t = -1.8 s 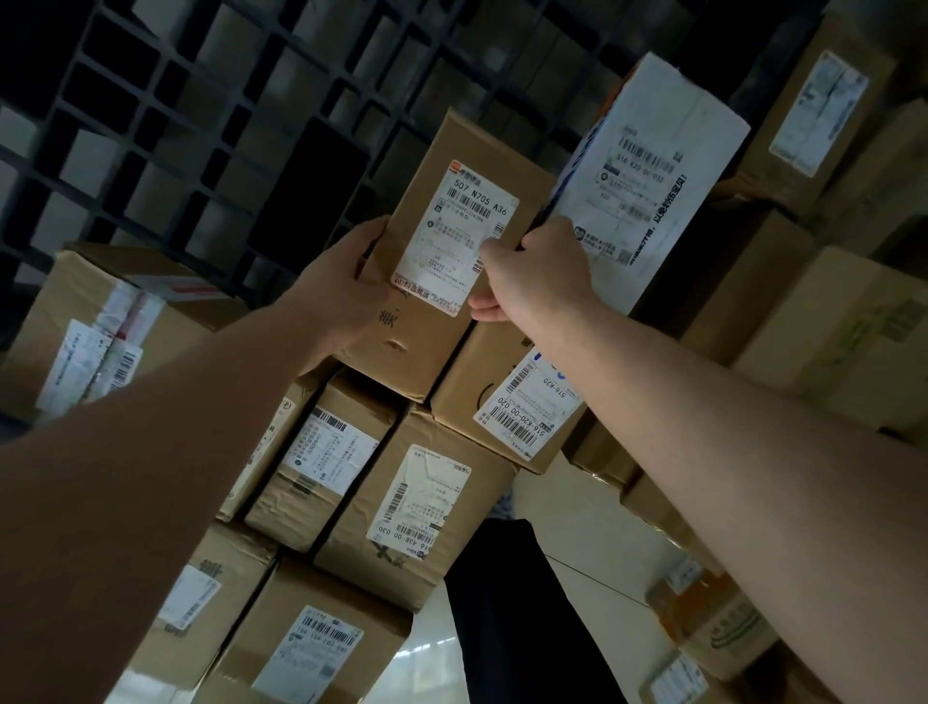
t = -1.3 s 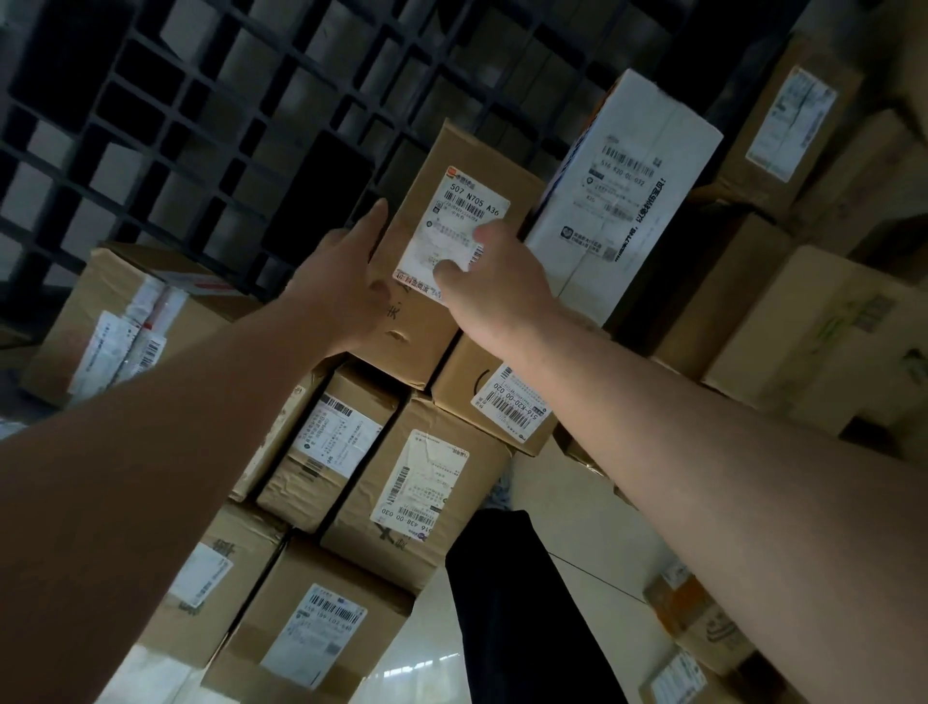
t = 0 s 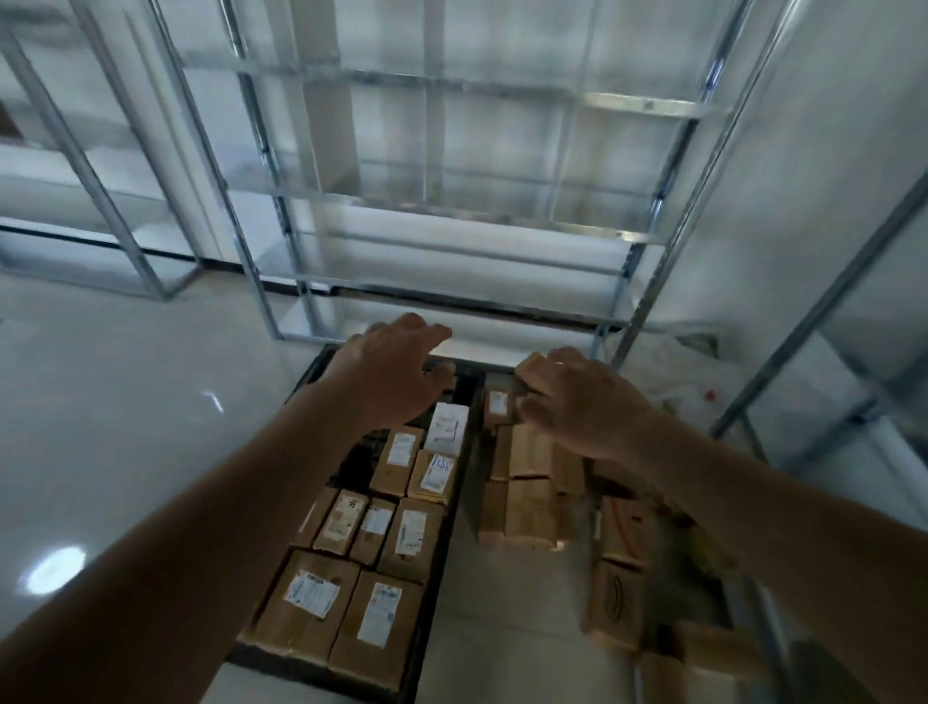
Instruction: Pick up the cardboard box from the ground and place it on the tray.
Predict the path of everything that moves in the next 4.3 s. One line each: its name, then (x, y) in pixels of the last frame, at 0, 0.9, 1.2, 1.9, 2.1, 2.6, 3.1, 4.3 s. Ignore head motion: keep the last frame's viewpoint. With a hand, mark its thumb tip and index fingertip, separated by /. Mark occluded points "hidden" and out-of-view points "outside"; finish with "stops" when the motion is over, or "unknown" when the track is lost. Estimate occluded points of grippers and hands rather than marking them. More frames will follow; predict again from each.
taped brown box with SF logo: (531, 511) (531, 511) (531, 511) (531, 511) (531, 511) (534, 508) (527, 516) (536, 445)
left hand: (453, 363)/(451, 325) (725, 542)/(698, 468) (659, 491)/(642, 435) (567, 437)/(560, 416) (552, 459)/(545, 444) (531, 489)/(521, 480) (527, 486)/(524, 489) (535, 399)/(531, 409)
right hand: (516, 399)/(521, 372) (789, 552)/(774, 513) (707, 491)/(704, 459) (577, 441)/(585, 444) (564, 463)/(569, 464) (544, 484)/(549, 489) (537, 491)/(538, 497) (569, 410)/(565, 419)

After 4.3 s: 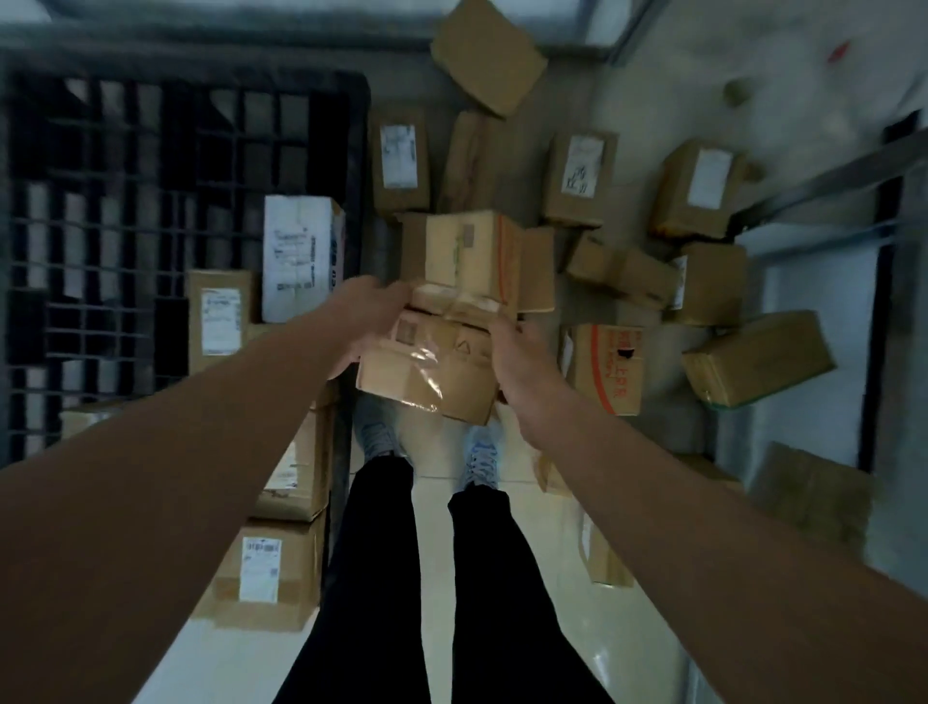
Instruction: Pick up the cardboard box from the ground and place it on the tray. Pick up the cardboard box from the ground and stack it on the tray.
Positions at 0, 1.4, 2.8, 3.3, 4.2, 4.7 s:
taped brown box with SF logo: (432, 356) (283, 104) (300, 131) stops
left hand: (406, 282)/(402, 303) (252, 152)/(243, 104) (302, 106)/(286, 52) (463, 209)/(457, 92) (482, 257)/(465, 213) (478, 266)/(445, 229)
right hand: (495, 311)/(488, 318) (293, 130)/(300, 95) (314, 126)/(337, 90) (482, 267)/(520, 172) (502, 282)/(510, 268) (509, 276)/(506, 292)

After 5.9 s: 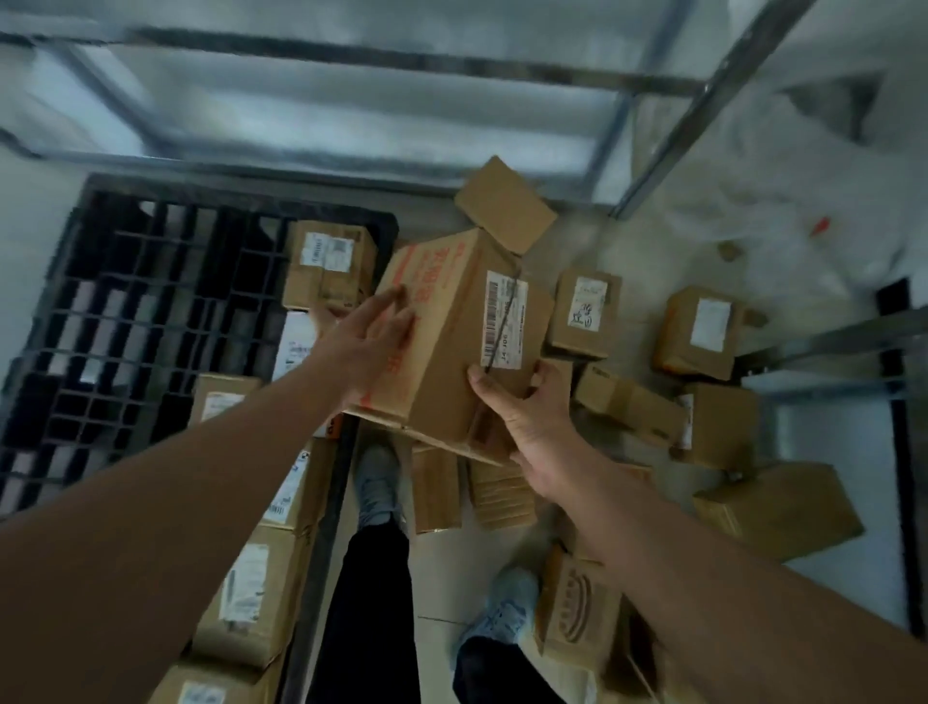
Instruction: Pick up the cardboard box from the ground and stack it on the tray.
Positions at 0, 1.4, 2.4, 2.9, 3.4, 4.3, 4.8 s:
large brown box with red stripe: (452, 341) (187, 243) (255, 236) (269, 235) (264, 229) (258, 240) (258, 240)
left hand: (414, 301)/(401, 286) (135, 294)/(93, 248) (208, 285)/(187, 250) (216, 273)/(197, 240) (222, 267)/(212, 228) (375, 392)/(377, 341) (472, 453)/(471, 423)
right hand: (468, 373)/(510, 359) (181, 291)/(199, 241) (242, 277)/(255, 251) (246, 264)/(266, 252) (247, 269)/(253, 255) (456, 449)/(463, 407) (522, 495)/(525, 469)

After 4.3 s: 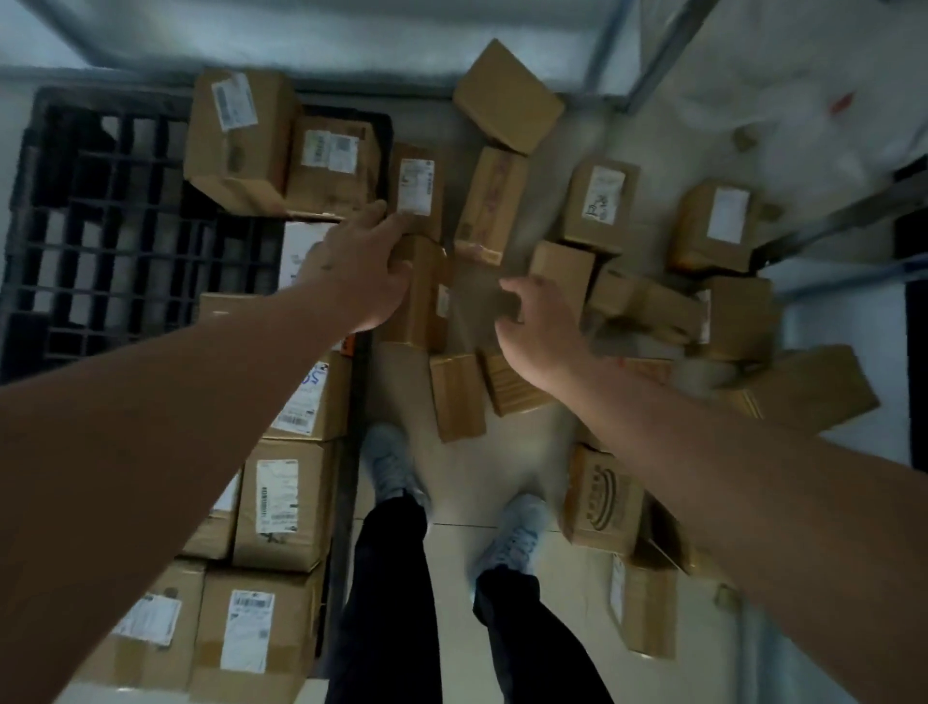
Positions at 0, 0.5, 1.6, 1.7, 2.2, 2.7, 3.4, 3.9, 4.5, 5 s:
crumpled ribbed cardboard box: (513, 382) (513, 382) (513, 380) (513, 377) (492, 334) (485, 281) hidden hidden hidden hidden
left hand: (410, 259)/(407, 205) (502, 345)/(498, 317) (511, 362)/(495, 332) (513, 356)/(497, 325) (497, 287)/(455, 259) unknown
right hand: (499, 318)/(501, 278) (555, 384)/(554, 361) (541, 383)/(535, 386) (549, 382)/(537, 388) (546, 345)/(557, 317) (741, 339)/(786, 107) unknown

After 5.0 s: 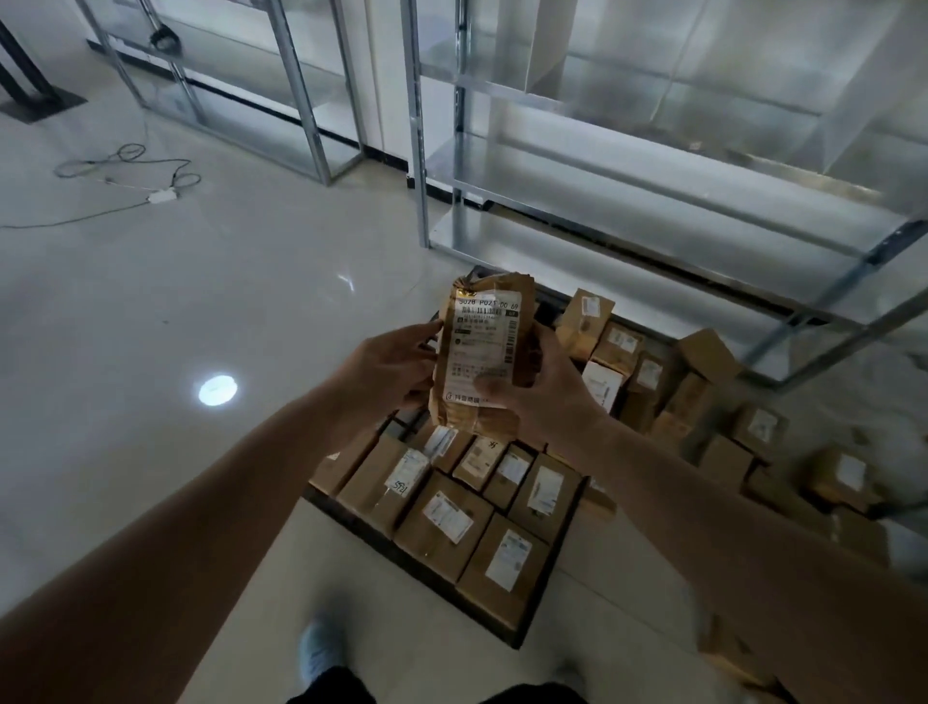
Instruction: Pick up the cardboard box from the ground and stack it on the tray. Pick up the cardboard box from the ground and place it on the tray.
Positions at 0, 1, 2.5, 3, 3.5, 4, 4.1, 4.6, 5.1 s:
crumpled ribbed cardboard box: (483, 353) (374, 337) (409, 410) stops
left hand: (429, 371)/(443, 330) (339, 340)/(358, 320) (394, 413)/(405, 408) (390, 410)/(401, 406) (390, 379)/(401, 366) (358, 312)/(387, 287) (327, 310)/(369, 283) (54, 410)/(269, 351) unknown
right hand: (475, 388)/(506, 331) (367, 357)/(400, 330) (403, 430)/(418, 420) (398, 423)/(413, 415) (399, 390)/(413, 383) (379, 330)/(414, 314) (357, 331)/(402, 312) (148, 503)/(309, 487) unknown

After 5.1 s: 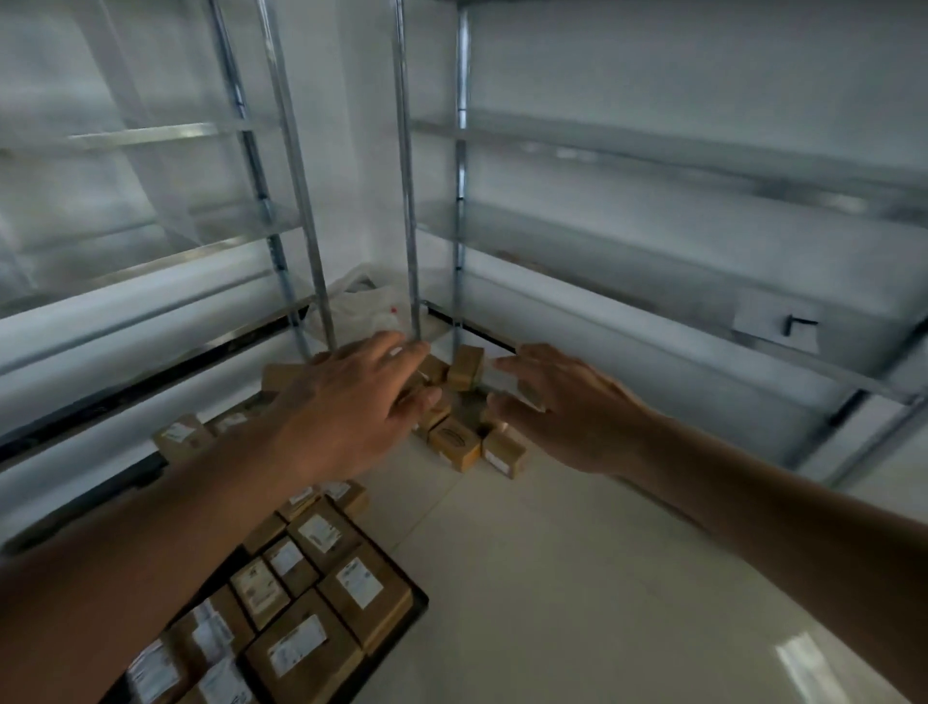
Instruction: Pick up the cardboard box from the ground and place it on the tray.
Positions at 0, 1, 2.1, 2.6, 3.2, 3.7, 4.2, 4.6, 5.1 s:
red-striped brown box with a hole: (427, 413) (427, 413) (427, 413) (423, 412) (436, 412) (419, 397) (391, 360) (363, 340) (301, 382)
left hand: (442, 384)/(432, 335) (471, 269)/(466, 253) (409, 359)/(400, 351) (406, 405)/(401, 401) (417, 411)/(417, 410) (409, 390)/(397, 387) (383, 343)/(370, 337) (350, 314)/(334, 309) (277, 350)/(272, 357)
right hand: (494, 395)/(492, 372) (499, 287)/(497, 273) (426, 360)/(424, 356) (416, 408)/(423, 389) (427, 402)/(434, 386) (425, 378)/(427, 371) (405, 337)/(408, 335) (380, 302)/(379, 302) (318, 338)/(317, 336)

